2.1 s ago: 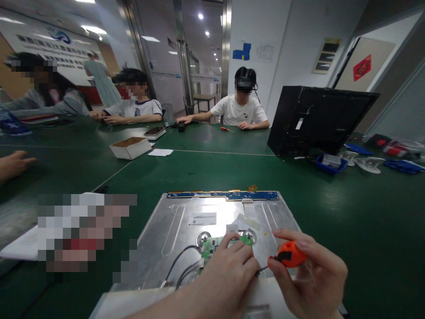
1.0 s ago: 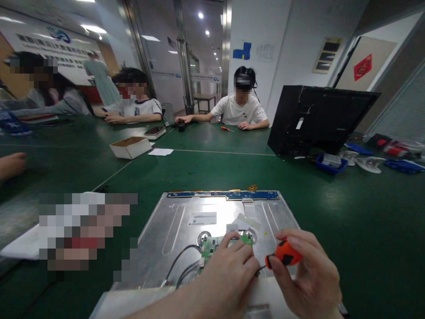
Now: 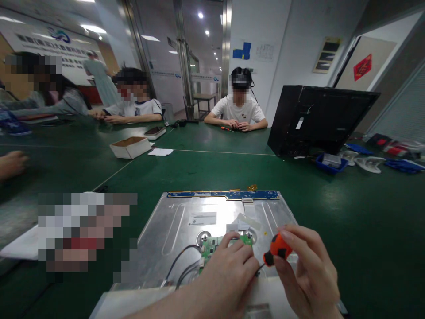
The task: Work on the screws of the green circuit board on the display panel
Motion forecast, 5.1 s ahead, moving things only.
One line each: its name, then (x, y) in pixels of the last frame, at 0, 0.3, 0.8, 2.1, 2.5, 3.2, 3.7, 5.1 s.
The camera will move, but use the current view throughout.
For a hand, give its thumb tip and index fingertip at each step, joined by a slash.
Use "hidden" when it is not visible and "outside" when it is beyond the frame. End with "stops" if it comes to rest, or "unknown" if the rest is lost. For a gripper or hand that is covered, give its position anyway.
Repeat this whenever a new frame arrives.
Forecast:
orange and black screwdriver: (278, 249) (280, 250) (276, 249) (286, 256) (279, 249) (279, 250) (285, 255) (286, 254)
right hand: (281, 254)/(279, 237) (280, 259)/(284, 235) (283, 254)/(279, 239) (277, 253)/(289, 243) (280, 256)/(282, 238) (279, 252)/(282, 243) (278, 254)/(289, 249) (280, 259)/(293, 246)

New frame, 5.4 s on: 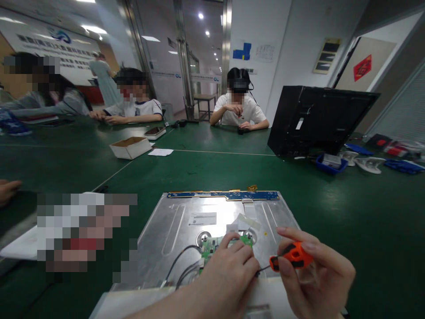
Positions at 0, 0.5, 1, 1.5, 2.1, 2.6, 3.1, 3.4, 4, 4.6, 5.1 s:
orange and black screwdriver: (290, 257) (287, 255) (287, 255) (289, 254) (282, 250) (284, 254) (290, 257) (287, 255) (287, 257) (279, 247) (289, 252)
right hand: (282, 255)/(301, 248) (284, 252)/(298, 246) (280, 256)/(298, 245) (284, 258)/(305, 245) (285, 255)/(292, 240) (280, 253)/(293, 248) (278, 255)/(305, 250) (283, 256)/(301, 244) (280, 259)/(298, 245) (284, 256)/(286, 235) (284, 255)/(302, 241)

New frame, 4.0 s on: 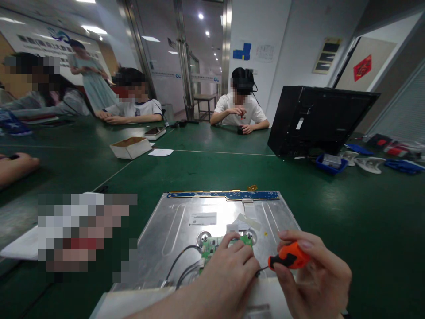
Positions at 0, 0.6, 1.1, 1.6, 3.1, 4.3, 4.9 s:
orange and black screwdriver: (288, 257) (279, 247) (289, 252) (285, 254) (288, 253) (288, 251) (278, 252)
left hand: (254, 281)/(262, 279) (254, 283)/(263, 277) (253, 284)/(261, 279) (255, 287)/(263, 280) (254, 283)/(262, 277) (254, 282)/(261, 279) (256, 273)/(260, 272)
right hand: (281, 259)/(298, 245) (284, 256)/(286, 235) (284, 255)/(303, 241) (278, 254)/(293, 243) (279, 253)/(300, 243) (276, 256)/(299, 243) (281, 264)/(286, 242)

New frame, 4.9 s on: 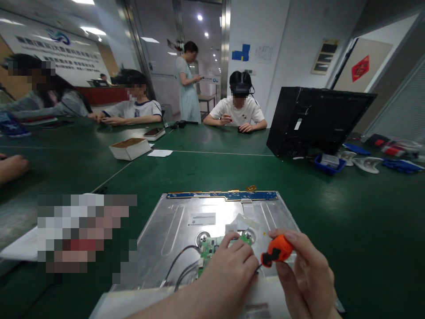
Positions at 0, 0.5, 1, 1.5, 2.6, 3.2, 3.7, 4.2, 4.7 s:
orange and black screwdriver: (276, 251) (278, 253) (279, 253) (279, 254) (277, 252) (287, 257) (284, 255) (278, 252) (283, 257)
right hand: (279, 263)/(283, 240) (274, 263)/(283, 238) (276, 259)/(285, 242) (274, 263)/(281, 244) (272, 255)/(278, 239) (279, 254)/(290, 240) (278, 256)/(287, 241) (274, 261)/(281, 238) (278, 259)/(291, 242)

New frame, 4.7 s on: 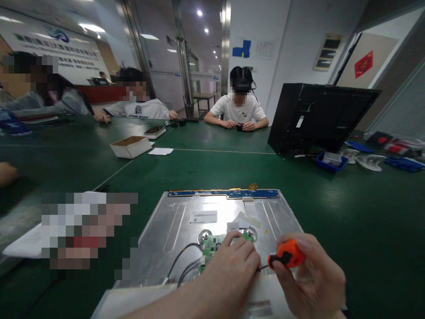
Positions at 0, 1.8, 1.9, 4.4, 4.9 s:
orange and black screwdriver: (286, 255) (295, 245) (300, 236) (337, 203) (364, 218)
silver display panel with green circuit board: (220, 251) (246, 241) (259, 240) (341, 211) (348, 212)
left hand: (253, 276)/(259, 272) (170, 279)/(188, 250) (180, 281)/(198, 248) (320, 233)/(306, 211) (326, 238)/(307, 210)
right hand: (281, 257)/(294, 240) (289, 241)/(289, 252) (289, 231)/(291, 244) (328, 203)/(330, 207) (353, 219)/(348, 221)

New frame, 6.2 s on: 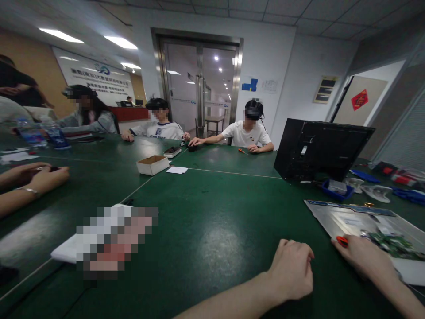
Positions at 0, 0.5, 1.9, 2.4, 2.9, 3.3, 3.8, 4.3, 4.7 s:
orange and black screwdriver: (343, 241) (373, 236) (217, 310) (273, 242) (272, 241) (243, 231) (216, 239) (207, 261) (216, 228)
silver display panel with green circuit board: (377, 239) (390, 229) (243, 266) (225, 264) stops
left hand: (311, 268)/(314, 261) (288, 300)/(288, 291) (215, 235)/(218, 241) (200, 234)/(204, 236) (202, 256)/(203, 256) (206, 242)/(207, 246) (206, 237)/(208, 241) stops
right hand: (332, 239)/(344, 253) (363, 240)/(378, 252) (226, 298)/(220, 273) (267, 258)/(261, 241) (268, 244)/(267, 249) (241, 236)/(237, 239) (212, 249)/(211, 246) (207, 272)/(205, 268) (210, 238)/(213, 238)

